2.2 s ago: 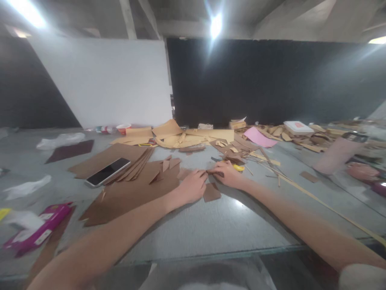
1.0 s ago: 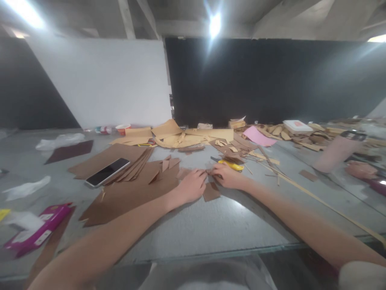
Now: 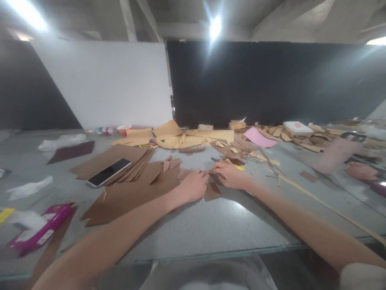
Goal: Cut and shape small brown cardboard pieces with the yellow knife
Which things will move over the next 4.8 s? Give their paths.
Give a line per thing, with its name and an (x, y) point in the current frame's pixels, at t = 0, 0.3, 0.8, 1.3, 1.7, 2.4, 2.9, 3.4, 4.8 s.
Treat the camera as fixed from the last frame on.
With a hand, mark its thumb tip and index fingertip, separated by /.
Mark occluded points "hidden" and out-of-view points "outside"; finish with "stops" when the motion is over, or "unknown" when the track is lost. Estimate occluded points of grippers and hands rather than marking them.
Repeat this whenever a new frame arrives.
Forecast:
left hand: (206, 183)/(210, 179) (207, 183)/(211, 179) (206, 183)/(210, 179) (206, 183)/(210, 178) (206, 183)/(210, 177) (205, 183)/(210, 178) (206, 183)/(210, 178) (205, 183)/(209, 179) (198, 179)/(207, 178)

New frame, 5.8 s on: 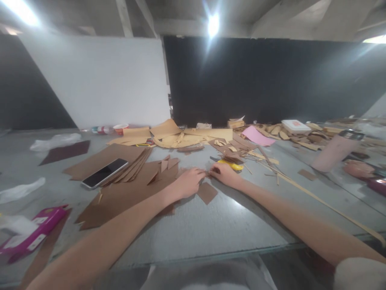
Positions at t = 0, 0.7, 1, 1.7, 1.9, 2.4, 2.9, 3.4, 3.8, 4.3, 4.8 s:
left hand: (196, 182)/(206, 180) (195, 183)/(207, 180) (195, 183)/(207, 177) (197, 184)/(210, 177) (197, 185)/(210, 178) (199, 180)/(209, 178) (204, 176)/(205, 176) (204, 176)/(204, 176) (197, 181)/(208, 178) (196, 184)/(207, 181) (197, 186)/(206, 182)
right hand: (210, 172)/(212, 175) (210, 173)/(212, 173) (210, 172)/(213, 173) (213, 174)/(208, 175) (220, 178)/(212, 179) (216, 177)/(216, 180) (209, 176)/(213, 174) (210, 173)/(212, 175) (211, 175)/(211, 178) (211, 177)/(211, 178) (210, 172)/(212, 175)

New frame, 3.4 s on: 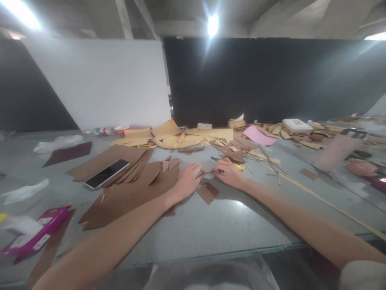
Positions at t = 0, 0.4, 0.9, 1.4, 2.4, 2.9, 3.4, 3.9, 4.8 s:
left hand: (205, 175)/(205, 176) (198, 181)/(209, 178) (197, 184)/(208, 181) (199, 186)/(208, 181) (199, 182)/(211, 179) (200, 185)/(209, 182) (200, 186)/(210, 181) (199, 183)/(209, 176) (198, 182)/(211, 178)
right hand: (211, 173)/(213, 175) (212, 175)/(212, 177) (212, 176)/(212, 178) (211, 172)/(213, 175) (211, 172)/(214, 174) (211, 171)/(213, 170) (215, 176)/(221, 182) (214, 183)/(221, 190) (214, 176)/(209, 174)

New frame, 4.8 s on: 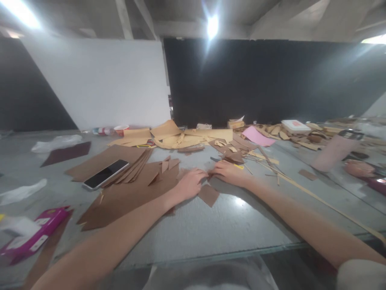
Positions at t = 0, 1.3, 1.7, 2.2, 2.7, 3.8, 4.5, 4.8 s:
left hand: (198, 182)/(210, 179) (207, 172)/(204, 176) (207, 173)/(206, 174) (200, 179)/(210, 182) (200, 185)/(212, 184) stops
right hand: (213, 177)/(209, 175) (209, 171)/(211, 175) (210, 175)/(210, 176) (214, 177)/(212, 179) (213, 169)/(214, 171) (211, 173)/(214, 176) stops

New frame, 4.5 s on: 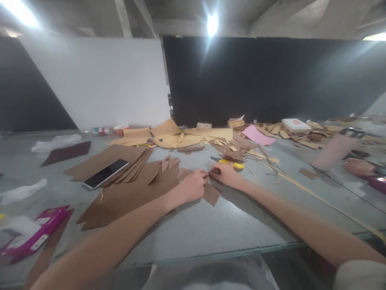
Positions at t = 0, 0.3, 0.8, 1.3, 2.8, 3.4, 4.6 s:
right hand: (211, 174)/(213, 175) (211, 174)/(212, 176) (212, 175)/(213, 177) (215, 177)/(217, 183) stops

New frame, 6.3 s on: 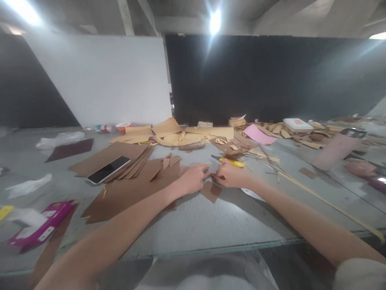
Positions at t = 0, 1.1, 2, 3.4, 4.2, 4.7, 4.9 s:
small folded brown cardboard piece: (212, 175) (206, 173) (207, 169) (207, 166) (202, 165) stops
left hand: (200, 179)/(210, 178) (199, 175)/(209, 174) (210, 170)/(207, 177) (208, 169)/(205, 175) (201, 161)/(203, 164) stops
right hand: (215, 177)/(224, 183) (210, 173)/(211, 175) (209, 169)/(212, 179) (212, 168)/(210, 167) (211, 172)/(203, 166) (210, 174)/(204, 173) (210, 175)/(200, 169)

